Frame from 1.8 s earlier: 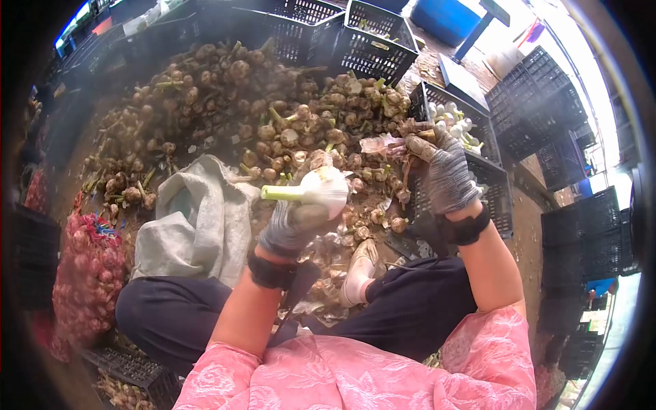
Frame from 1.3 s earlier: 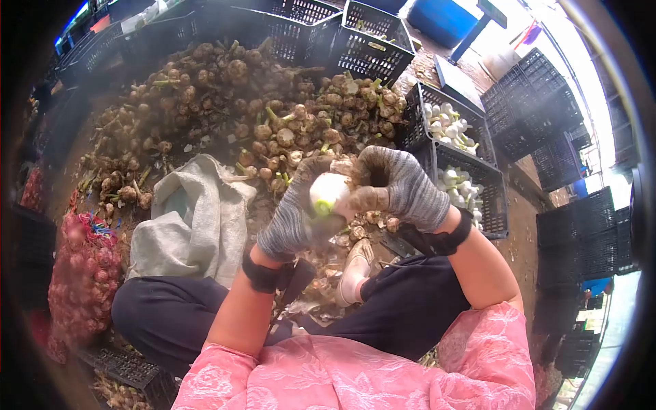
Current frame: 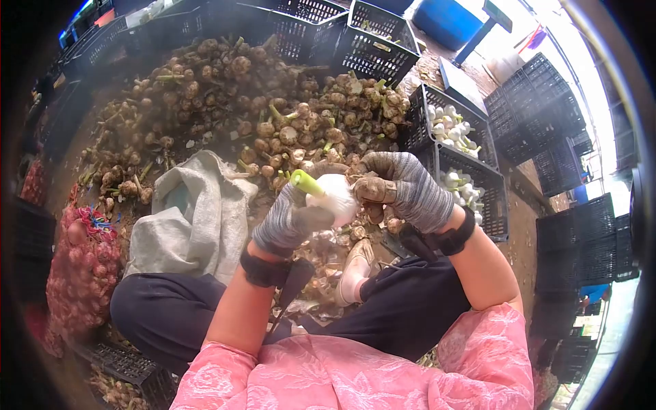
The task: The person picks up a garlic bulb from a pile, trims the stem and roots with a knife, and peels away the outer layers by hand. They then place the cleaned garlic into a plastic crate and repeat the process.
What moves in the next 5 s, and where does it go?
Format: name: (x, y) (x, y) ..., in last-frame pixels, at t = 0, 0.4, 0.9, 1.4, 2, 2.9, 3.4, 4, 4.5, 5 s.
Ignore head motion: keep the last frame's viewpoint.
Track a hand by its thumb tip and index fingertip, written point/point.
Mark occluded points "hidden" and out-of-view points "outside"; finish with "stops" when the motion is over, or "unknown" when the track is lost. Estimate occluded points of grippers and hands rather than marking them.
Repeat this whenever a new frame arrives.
garlic bulb with green stem: (332, 199) (330, 193) (331, 176) (329, 186) (331, 191) (313, 175) (346, 200) (343, 175) (355, 175) (357, 185)
left hand: (327, 218)/(339, 177) (322, 211)/(333, 175) (323, 191)/(331, 153) (335, 209)/(326, 144) (340, 211)/(336, 162) (273, 173)/(314, 149) (336, 200)/(349, 193) (355, 196)/(342, 160) (366, 205)/(339, 157) (349, 191)/(344, 165)
right hand: (356, 189)/(355, 191) (358, 187)/(357, 179) (354, 178)/(355, 158) (363, 157)/(356, 144) (350, 189)/(349, 172) (357, 177)/(356, 165) (338, 156)/(332, 169) (350, 140)/(346, 140) (354, 139)/(350, 143) (344, 167)/(349, 168)

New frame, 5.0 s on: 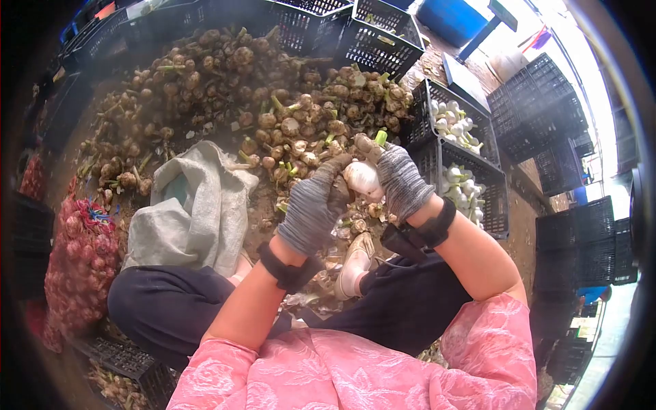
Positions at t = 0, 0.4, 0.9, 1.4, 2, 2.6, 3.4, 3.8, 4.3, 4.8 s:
garlic bulb with green stem: (362, 177) (360, 173) (444, 124) hidden hidden hidden hidden hidden hidden hidden
garlic bulb with green stem: hidden hidden hidden hidden (326, 161) (348, 184) (336, 172) (325, 171) (331, 175) (312, 163)
left hand: (354, 183)/(350, 157) (332, 166)/(337, 157) (301, 194)/(298, 193) (305, 208)/(300, 204) (342, 174)/(321, 142) (372, 206)/(352, 159) (314, 154)/(344, 155) (322, 173)/(343, 154) (342, 200)/(335, 169) (326, 178)/(314, 141)
right hand: (349, 159)/(354, 160) (363, 133)/(355, 145) (460, 109)/(444, 108) (342, 133)/(344, 121) (337, 145)/(325, 145) (364, 168)/(359, 160) (379, 171)/(366, 155) (388, 150)/(368, 141) (366, 171)/(357, 149) (367, 197)/(362, 176)

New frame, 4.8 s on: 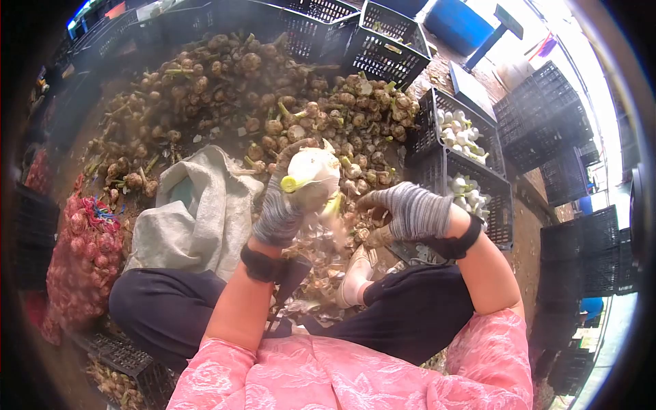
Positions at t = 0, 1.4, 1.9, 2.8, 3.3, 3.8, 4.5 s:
garlic bulb with green stem: (314, 171) (336, 175) (302, 188) hidden hidden hidden hidden
garlic bulb with green stem: hidden hidden hidden hidden hidden (342, 173) (346, 191)
left hand: (327, 187)/(316, 149) (327, 191)/(341, 158) (289, 173)/(307, 155) (310, 183)/(311, 182) (305, 184)/(299, 177) (354, 184)/(341, 153) (354, 207)/(351, 165)
right hand: (369, 207)/(365, 185) (364, 182)/(361, 165) (357, 247)/(336, 200) (404, 138)/(404, 134) (319, 166)/(323, 162) (350, 153)/(354, 158) (373, 179)/(372, 170)

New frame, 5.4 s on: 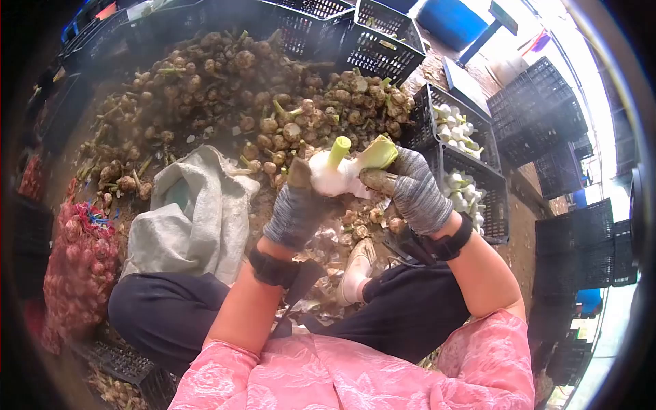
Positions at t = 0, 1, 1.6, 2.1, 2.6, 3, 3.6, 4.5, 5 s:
garlic bulb with green stem: (330, 173) (333, 176) (341, 173) (330, 184) (304, 179) (355, 183) hidden hidden hidden
left hand: (335, 165)/(348, 164) (351, 198)/(328, 145) (337, 190)/(336, 150) (315, 186)/(337, 154) (276, 183)/(293, 143) (354, 189)/(343, 168) (306, 187)/(306, 186) (365, 200)/(352, 162) (371, 214)/(351, 168)
right hand: (367, 179)/(360, 166) (371, 184)/(370, 167) (367, 174)/(366, 161) (368, 165)/(365, 152) (354, 184)/(347, 159) (349, 196)/(348, 161) (340, 188)/(337, 180) (352, 182)/(362, 165) (369, 183)/(361, 175)

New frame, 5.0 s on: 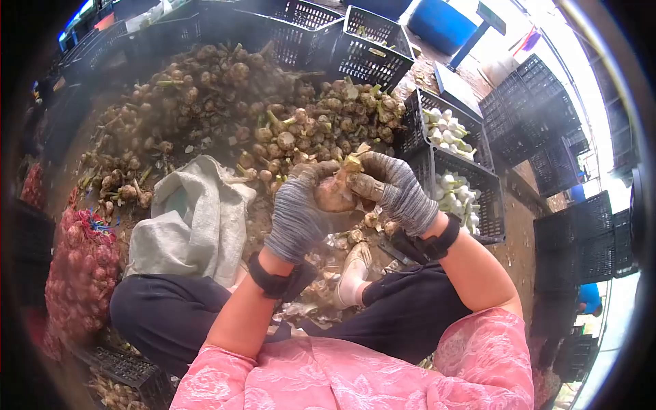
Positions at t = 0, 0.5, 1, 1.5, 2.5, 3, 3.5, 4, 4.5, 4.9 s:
pinkish garlic bulb: (334, 193) (332, 193) (317, 182) (302, 171) (296, 192) (259, 171) (383, 170) hidden hidden hidden
small garlic bulb: hidden hidden hidden hidden hidden hidden hidden hidden (315, 182) (332, 175)
left hand: (356, 212)/(335, 169) (359, 216)/(336, 169) (324, 188)/(329, 162) (309, 174)/(310, 154) (271, 169)/(311, 165) (245, 157)/(272, 145) (318, 187)/(319, 174) (272, 189)/(272, 188) (323, 192)/(319, 172) (349, 194)/(334, 155)
right hand: (350, 181)/(345, 174) (351, 190)/(346, 173) (348, 184)/(342, 163) (349, 179)/(341, 170) (394, 127)/(373, 128) (337, 258)/(328, 247) (383, 152)/(380, 151) (324, 190)/(330, 185) (327, 176)/(323, 168) (344, 166)/(350, 159)

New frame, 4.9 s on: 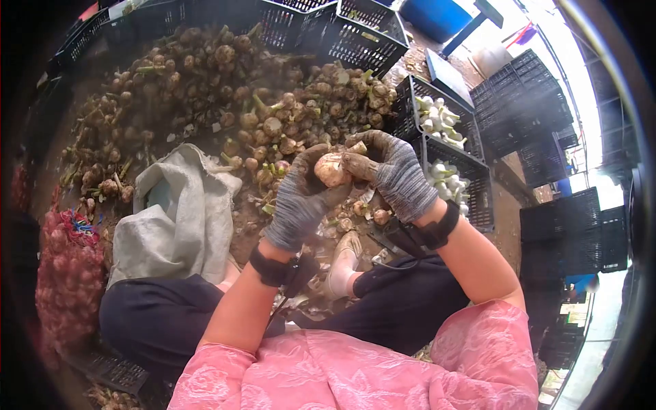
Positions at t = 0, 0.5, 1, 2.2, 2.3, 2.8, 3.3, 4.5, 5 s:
small garlic bulb: (331, 169) (333, 190) (315, 167) (330, 182) (335, 190) (318, 178) (324, 178) (281, 144) (330, 165)
left hand: (350, 191)/(332, 147) (300, 170)/(346, 171) (325, 183)/(313, 142) (345, 202)/(333, 159) (332, 191)/(339, 162) (309, 171)/(321, 150) (329, 205)/(316, 146) (286, 153)/(272, 129) (329, 176)/(317, 148)
right hand: (345, 160)/(349, 151) (363, 184)/(354, 152) (374, 156)/(367, 144) (362, 187)/(352, 150) (368, 187)/(354, 150) (362, 179)/(344, 159) (344, 192)/(344, 152) (355, 217)/(333, 190) (348, 187)/(346, 167)

